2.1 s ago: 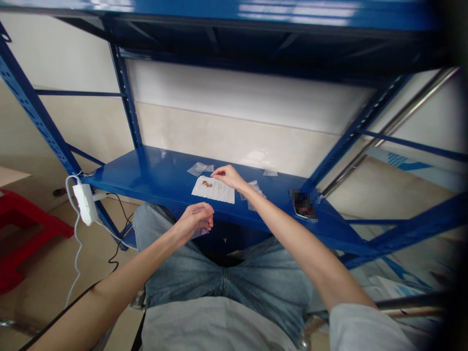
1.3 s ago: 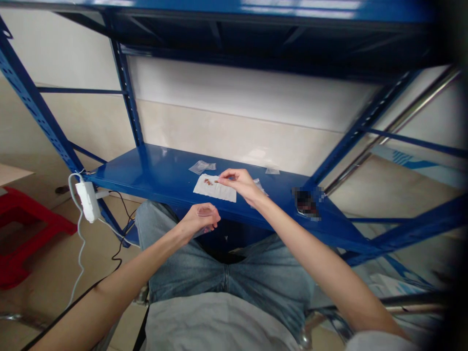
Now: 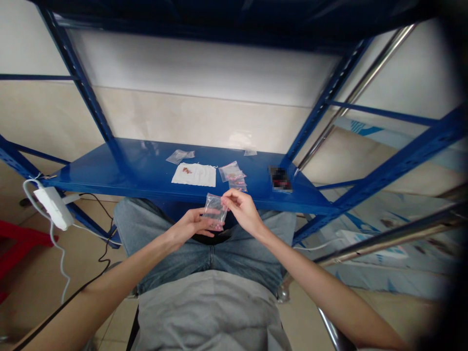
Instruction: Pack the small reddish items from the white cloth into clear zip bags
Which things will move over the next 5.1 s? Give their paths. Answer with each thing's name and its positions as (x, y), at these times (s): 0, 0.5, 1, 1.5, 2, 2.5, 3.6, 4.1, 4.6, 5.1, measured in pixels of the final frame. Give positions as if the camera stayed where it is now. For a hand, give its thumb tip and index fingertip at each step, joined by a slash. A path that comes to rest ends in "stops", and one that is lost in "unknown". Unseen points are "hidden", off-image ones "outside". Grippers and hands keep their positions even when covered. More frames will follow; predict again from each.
clear zip bag: (214, 212) (207, 219) (206, 215) (206, 217) (206, 225) (209, 222) (232, 170) stops
clear zip bag: (176, 156) (176, 156) (176, 156) (176, 156) (176, 156) (176, 156) (176, 156) (176, 156) (177, 149) (198, 202)
left hand: (217, 218)/(221, 212) (207, 204)/(205, 210) (202, 200)/(203, 205) (206, 205)/(206, 209) (208, 207)/(209, 212) (208, 208)/(210, 214) (200, 200)/(202, 209) (204, 203)/(196, 214) (198, 199)/(192, 209) (192, 190)/(205, 195)
right hand: (221, 198)/(223, 202) (213, 208)/(214, 201) (215, 202)/(218, 210) (212, 207)/(214, 214) (212, 209)/(212, 215) (213, 210)/(216, 215) (235, 158)/(236, 157) (180, 161)/(176, 154) (172, 154)/(172, 153) (209, 223)/(202, 201)

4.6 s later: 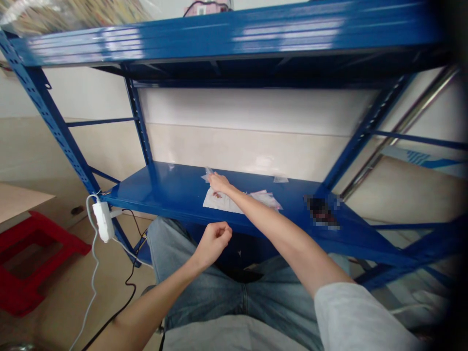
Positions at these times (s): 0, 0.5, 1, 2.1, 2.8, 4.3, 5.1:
clear zip bag: (208, 175) (234, 233) (240, 236) (246, 260) (248, 262) hidden (231, 245)
left hand: (234, 229)/(228, 240) (230, 219)/(240, 225) (244, 240)/(245, 239) (255, 257)/(259, 252) (250, 260)/(259, 259) (243, 287)/(250, 279) (238, 251)/(237, 251)
right hand: (205, 180)/(204, 178) (247, 258)/(239, 232) (255, 246)/(248, 233) (254, 251)/(251, 254) (251, 260)/(244, 261) (244, 296)/(240, 296) (239, 221)/(228, 221)

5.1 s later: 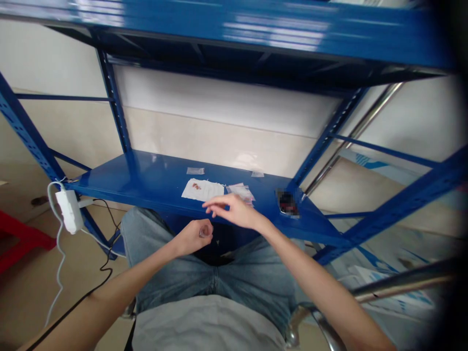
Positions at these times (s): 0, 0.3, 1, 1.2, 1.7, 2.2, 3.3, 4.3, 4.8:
clear zip bag: (205, 231) (202, 229) (195, 225) (193, 224) (190, 223) (190, 223) (191, 223) (194, 226) (190, 223)
small reddish item: hidden hidden (198, 186) (201, 183) (191, 201) hidden hidden hidden hidden
left hand: (211, 237)/(210, 237) (214, 233)/(210, 232) (213, 218)/(205, 222) (211, 217)/(203, 220) (206, 216)/(203, 217) (206, 214)/(203, 217) (207, 215)/(204, 217) (211, 218)/(207, 221) (205, 214)/(201, 215)
right hand: (212, 208)/(202, 209) (206, 183)/(201, 183) (200, 188)/(200, 188) (200, 184)/(199, 185) (193, 202)/(193, 202) (195, 202)/(190, 201) (191, 193)/(190, 193) (197, 186)/(195, 186) (189, 192)/(189, 192)

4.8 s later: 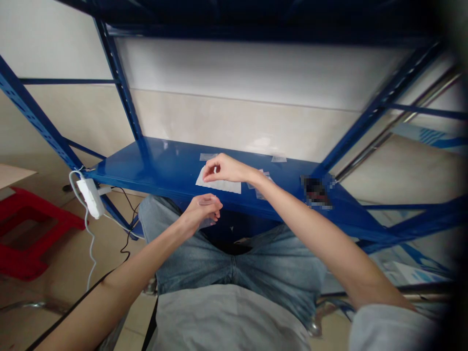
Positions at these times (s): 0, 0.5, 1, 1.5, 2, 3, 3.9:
clear zip bag: (207, 214) (209, 216) (208, 214) (207, 213) (211, 217) (216, 211) (235, 234)
small reddish item: hidden hidden (208, 174) (207, 178) (209, 203) hidden hidden
left hand: (224, 204)/(219, 205) (226, 205)/(221, 208) (224, 200)/(223, 205) (225, 202)/(220, 205) (228, 207)/(223, 210) (233, 217)/(225, 217) (252, 231)/(250, 224)
right hand: (205, 180)/(204, 180) (213, 170)/(212, 172) (210, 176)/(209, 174) (208, 179)/(206, 175) (215, 202)/(209, 207) (214, 165)/(209, 162) (245, 224)/(242, 226)

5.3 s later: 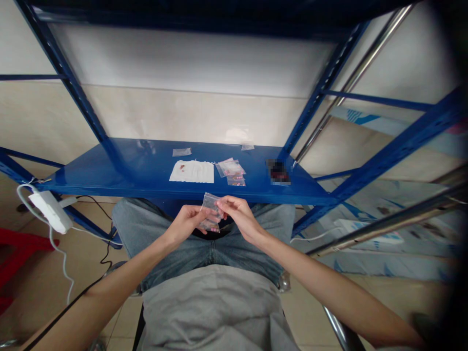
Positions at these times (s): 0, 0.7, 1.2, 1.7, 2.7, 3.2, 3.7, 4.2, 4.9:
clear zip bag: (211, 212) (209, 216) (215, 213) (216, 216) (214, 226) (218, 229) (219, 228) (215, 225) (216, 224)
left hand: (213, 208)/(219, 214) (204, 199)/(203, 204) (206, 202)/(205, 205) (206, 203)/(206, 213) (210, 205)/(208, 216) (214, 208)/(212, 220) (214, 208)/(212, 217) (212, 208)/(209, 216) (211, 209)/(209, 215)
right hand: (218, 201)/(215, 205) (217, 205)/(222, 218) (222, 200)/(220, 206) (224, 200)/(223, 208) (215, 206)/(214, 219) (215, 208)/(214, 220) (214, 207)/(216, 219) (216, 207)/(213, 218) (217, 207)/(214, 216)

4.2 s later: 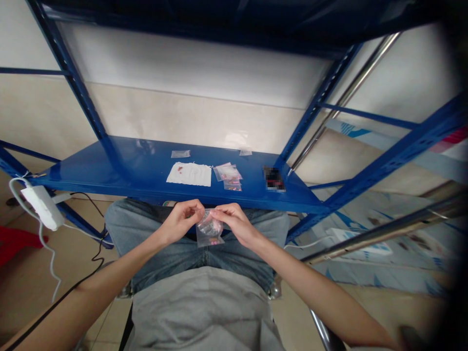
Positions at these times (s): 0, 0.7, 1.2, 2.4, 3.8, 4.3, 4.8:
clear zip bag: (209, 228) (210, 227) (204, 223) (204, 230) (232, 154) (222, 167) (222, 167)
clear zip bag: (181, 153) (181, 153) (181, 153) (181, 153) (181, 153) (181, 153) (191, 146)
left hand: (207, 211)/(203, 219) (205, 212)/(203, 218) (203, 210)/(200, 217) (207, 215)/(205, 220) (206, 212)/(193, 233) (215, 231)/(198, 239) (197, 202)/(195, 217)
right hand: (211, 211)/(207, 221) (212, 210)/(209, 219) (212, 209)/(211, 217) (208, 215)/(210, 224) (234, 148)/(233, 148) (185, 155)/(187, 150) (201, 149)/(195, 145)

